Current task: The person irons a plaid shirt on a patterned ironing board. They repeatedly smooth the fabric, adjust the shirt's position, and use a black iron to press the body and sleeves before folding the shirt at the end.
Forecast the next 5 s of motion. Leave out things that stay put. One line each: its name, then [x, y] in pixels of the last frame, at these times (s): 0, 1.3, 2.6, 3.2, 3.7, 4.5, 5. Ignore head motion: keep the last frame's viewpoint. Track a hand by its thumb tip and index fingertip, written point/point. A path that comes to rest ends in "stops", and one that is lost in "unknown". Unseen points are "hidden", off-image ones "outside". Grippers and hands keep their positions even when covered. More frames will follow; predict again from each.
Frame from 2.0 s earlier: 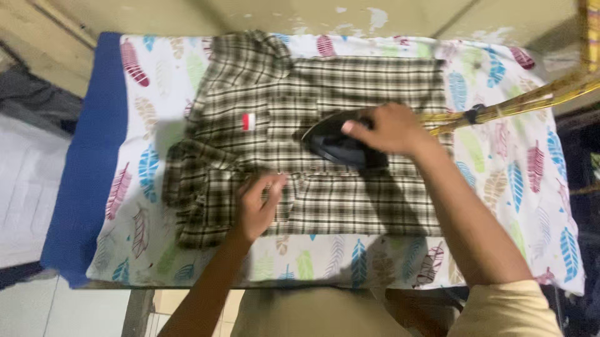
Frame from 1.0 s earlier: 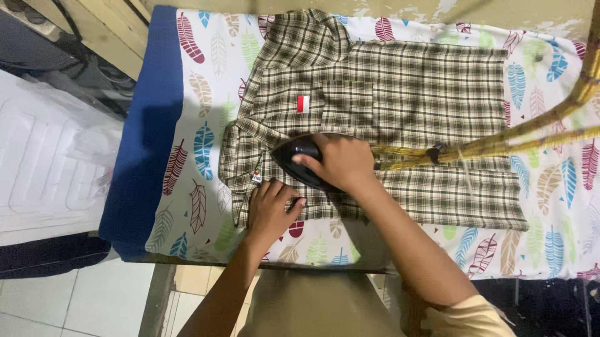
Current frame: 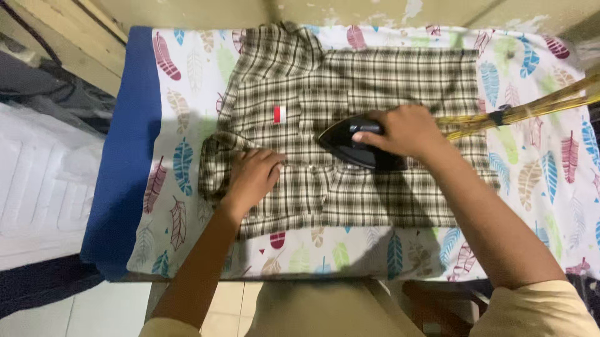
black iron: [366, 142] [378, 128] [510, 72] [515, 76] stops
plaid shirt: [345, 139] [345, 139] [345, 139] [358, 146] [354, 146] [347, 172] [342, 173]
left hand: [276, 166]/[281, 155] [309, 143]/[299, 123] [355, 133]/[346, 112] [261, 44]/[253, 47] [238, 63]/[235, 60] [233, 175]/[226, 162] [248, 182]/[237, 174]
right hand: [355, 142]/[368, 124] [364, 134]/[371, 109] [503, 56]/[515, 40] [456, 86]/[458, 55] [471, 88]/[480, 76] [480, 167]/[480, 148] [454, 179]/[455, 157]

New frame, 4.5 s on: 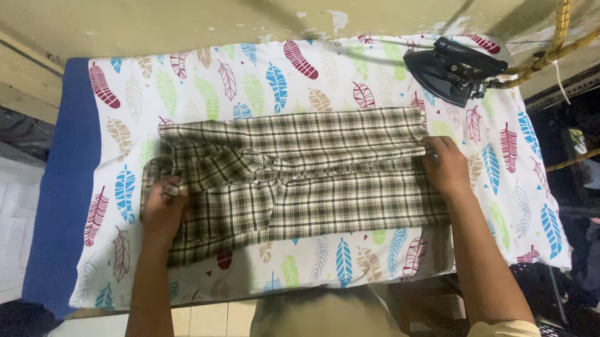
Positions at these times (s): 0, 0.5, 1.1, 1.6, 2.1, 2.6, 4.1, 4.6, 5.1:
black iron: [450, 71] [450, 71] [450, 71] [450, 71] [450, 71] [450, 71] [441, 65] [423, 91] [401, 128]
left hand: [186, 193]/[179, 181] [201, 199]/[187, 192] [232, 225]/[220, 197] [219, 231]/[224, 216] [244, 239]/[234, 231] [272, 154]/[274, 148] [343, 152]/[336, 126] [343, 154]/[336, 128] [272, 121]/[263, 110]
right hand: [427, 158]/[424, 141] [405, 173]/[402, 151] [387, 173]/[389, 156] [394, 171]/[392, 159] [387, 171]/[391, 159] [381, 161]/[382, 154] [411, 70]/[428, 40] [412, 75]/[426, 64] [381, 120]/[398, 116]

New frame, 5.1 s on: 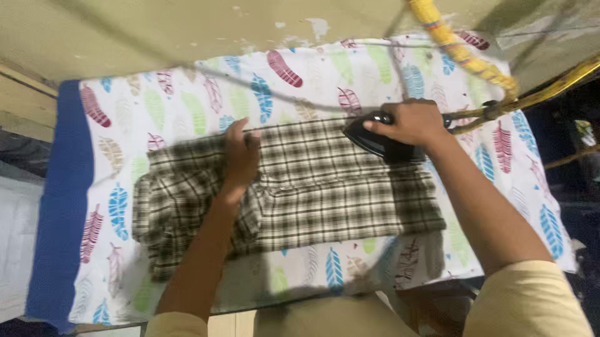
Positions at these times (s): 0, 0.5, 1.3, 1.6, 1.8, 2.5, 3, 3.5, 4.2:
black iron: [389, 137] [330, 144] [202, 148] [169, 148] [151, 145] [223, 142] [322, 86] [313, 87] [313, 87]
left hand: [257, 134]/[249, 122] [168, 152]/[163, 144] [154, 147]/[150, 150] [140, 148]/[137, 149] [167, 191]/[167, 192] [218, 230]/[212, 214] [196, 247]/[200, 226] [190, 245]/[187, 240] [175, 176]/[164, 157]
right hand: [368, 129]/[387, 122] [312, 138]/[330, 123] [189, 150]/[218, 135] [154, 154]/[190, 139] [136, 153]/[173, 136] [215, 145]/[237, 128] [311, 87]/[320, 65] [258, 233]/[244, 221] [232, 167]/[216, 152]

